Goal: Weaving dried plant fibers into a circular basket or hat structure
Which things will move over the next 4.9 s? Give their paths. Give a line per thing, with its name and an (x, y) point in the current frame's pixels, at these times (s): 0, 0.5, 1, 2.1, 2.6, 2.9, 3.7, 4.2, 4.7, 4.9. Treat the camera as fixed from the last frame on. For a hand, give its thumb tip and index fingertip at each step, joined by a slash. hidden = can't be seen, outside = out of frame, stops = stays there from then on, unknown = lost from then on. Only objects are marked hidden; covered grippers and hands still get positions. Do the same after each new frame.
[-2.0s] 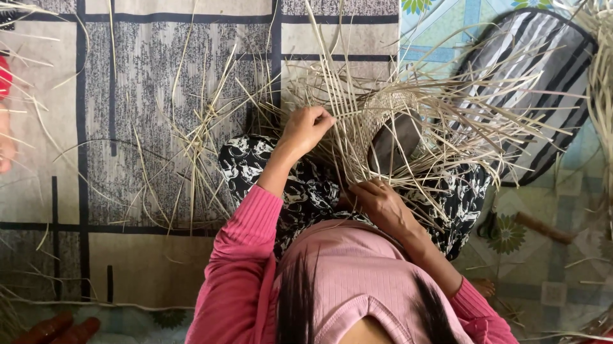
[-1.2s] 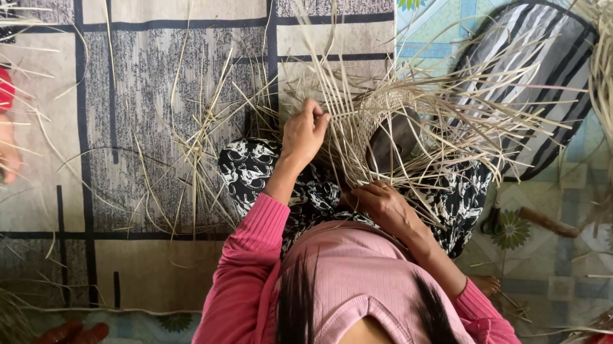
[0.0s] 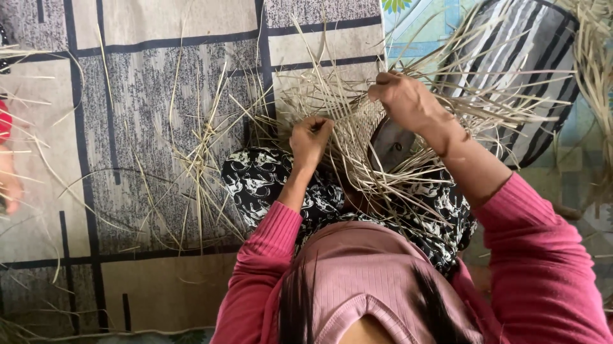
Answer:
left hand: (332, 123)/(332, 124) (334, 125)/(335, 127) (336, 125)/(340, 126) (345, 121)/(349, 124) (357, 124)/(351, 136) (348, 125)/(345, 130) (351, 121)/(346, 128) (354, 122)/(355, 128) (360, 126)/(353, 135) (359, 127)/(351, 136)
right hand: (388, 96)/(375, 99) (367, 126)/(363, 115) (337, 111)/(344, 106) (361, 128)/(360, 123) (339, 110)/(348, 102) (354, 130)/(358, 117) (349, 114)/(354, 113) (337, 111)/(345, 105) (346, 116)/(351, 106) (343, 115)/(351, 109)

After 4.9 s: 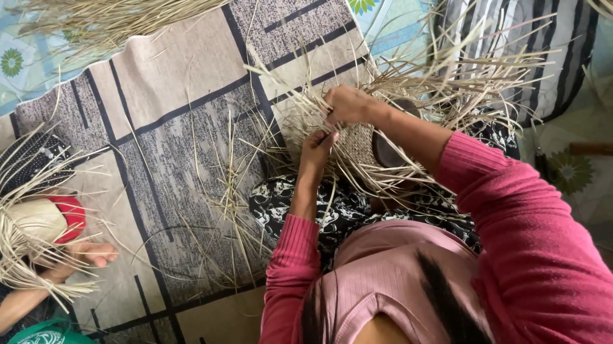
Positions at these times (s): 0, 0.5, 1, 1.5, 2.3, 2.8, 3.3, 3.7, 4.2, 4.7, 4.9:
left hand: (337, 136)/(331, 147) (338, 131)/(331, 144) (332, 130)/(329, 141) (338, 133)/(333, 143) (338, 132)/(333, 140) (337, 128)/(339, 131) (346, 130)/(338, 147) (346, 132)/(345, 131) (341, 134)/(345, 137) (342, 136)/(343, 146) (344, 135)/(342, 142)
right hand: (329, 127)/(336, 120) (336, 124)/(343, 117) (341, 126)/(346, 117) (328, 126)/(331, 119) (341, 120)/(340, 115) (342, 131)/(347, 124) (343, 113)/(345, 115) (345, 123)/(347, 124) (347, 125)/(350, 130) (334, 105)/(342, 113) (348, 113)/(351, 119)

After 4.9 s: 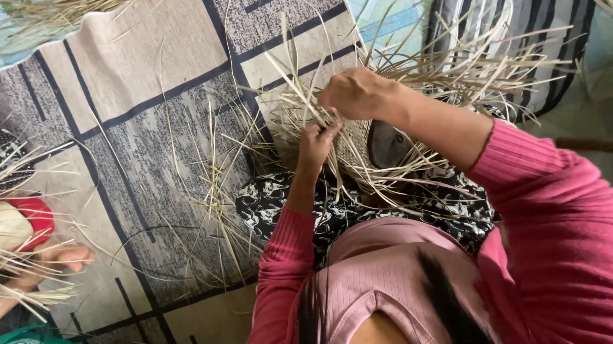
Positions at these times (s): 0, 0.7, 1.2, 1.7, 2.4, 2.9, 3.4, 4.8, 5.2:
partly woven straw basket on a round mold: (368, 140) (372, 145) (387, 105) (379, 112) (370, 122) (371, 148) (375, 106) stops
single long dried fiber strand: hidden hidden hidden hidden hidden hidden hidden (210, 209) (259, 164)
left hand: (339, 125)/(337, 132) (346, 117)/(346, 126) (354, 100)/(341, 104) (339, 95)/(326, 104) (300, 134)/(288, 127) (248, 162)/(253, 154) (256, 248)/(246, 243) (227, 216)/(226, 220) (263, 203)/(254, 188)
right hand: (344, 101)/(346, 108) (350, 111)/(360, 112) (371, 144)/(382, 142) (361, 175)/(354, 161) (361, 188)/(342, 179) (376, 224)/(353, 206) (490, 135)/(437, 109) (338, 237)/(318, 231) (293, 202)/(283, 190)

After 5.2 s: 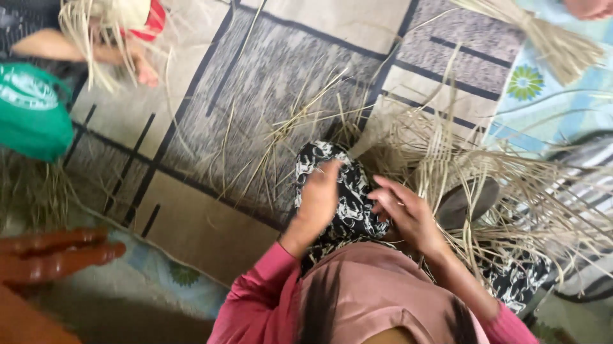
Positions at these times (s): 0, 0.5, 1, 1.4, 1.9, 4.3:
single long dried fiber strand: (362, 146) (442, 150) (426, 164) (371, 193) (371, 160) (449, 145)
left hand: (333, 176)/(342, 160) (384, 178)/(389, 175) (379, 194)/(375, 192) (354, 198)/(356, 188) (299, 212)/(305, 206) (400, 143)/(398, 144)
right hand: (382, 197)/(376, 181) (394, 172)/(393, 167) (395, 188)/(386, 194) (378, 193)/(373, 185) (417, 152)/(414, 139) outside

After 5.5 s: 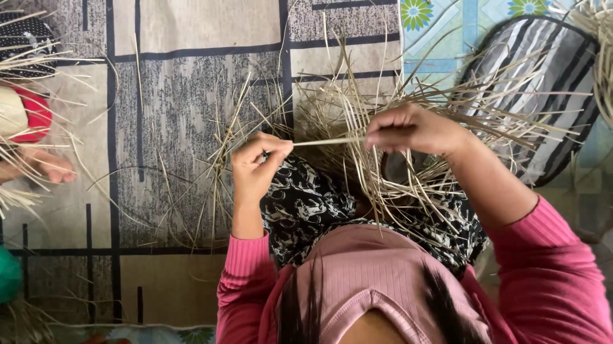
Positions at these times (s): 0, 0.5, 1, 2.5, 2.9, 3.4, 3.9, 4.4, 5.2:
partly woven straw basket on a round mold: (389, 145) (385, 151) (384, 154) (383, 153) (381, 158) (382, 154) (384, 149) (388, 153) (388, 156)
single long dried fiber strand: (340, 140) (344, 131) (353, 128) (319, 141) (317, 142) (340, 129) (352, 129) hidden hidden
left hand: (288, 146)/(288, 146) (311, 135)/(312, 124) (347, 139)/(341, 143) (273, 157)/(274, 159) (272, 158)/(273, 160) (316, 147)/(312, 142) (346, 134)/(343, 138) (346, 132)/(349, 134) (350, 138)/(350, 145)
right hand: (376, 138)/(368, 143) (371, 130)/(370, 127) (366, 132)/(365, 128) (362, 128)/(362, 123) (363, 130)/(362, 126) (363, 131)/(362, 126) (364, 130)/(365, 127) (405, 110)/(415, 113) (394, 128)/(394, 126)

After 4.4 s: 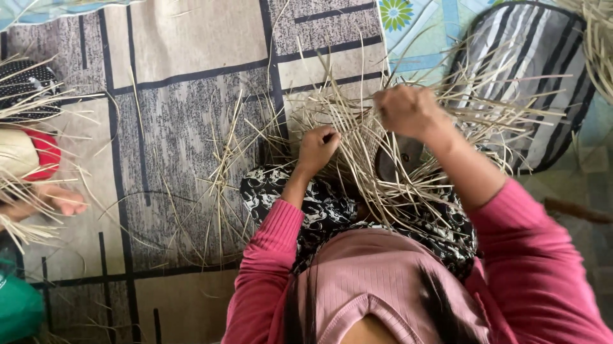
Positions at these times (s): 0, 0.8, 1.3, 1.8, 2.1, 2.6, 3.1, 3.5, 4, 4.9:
left hand: (337, 135)/(339, 137) (340, 141)/(341, 147) (340, 141)/(341, 146) (338, 143)/(338, 150) (339, 144)/(337, 151) (340, 146)/(340, 153) (344, 149)/(341, 154) (342, 148)/(341, 154) (343, 145)/(342, 153) (341, 142)/(342, 151)
right hand: (391, 108)/(401, 110) (379, 128)/(380, 126) (355, 170)/(353, 157) (363, 166)/(358, 147) (368, 164)/(357, 140) (382, 134)/(372, 125) (390, 126)/(373, 138) (392, 121)/(373, 135) (394, 123)/(373, 141) (392, 119)/(368, 137)

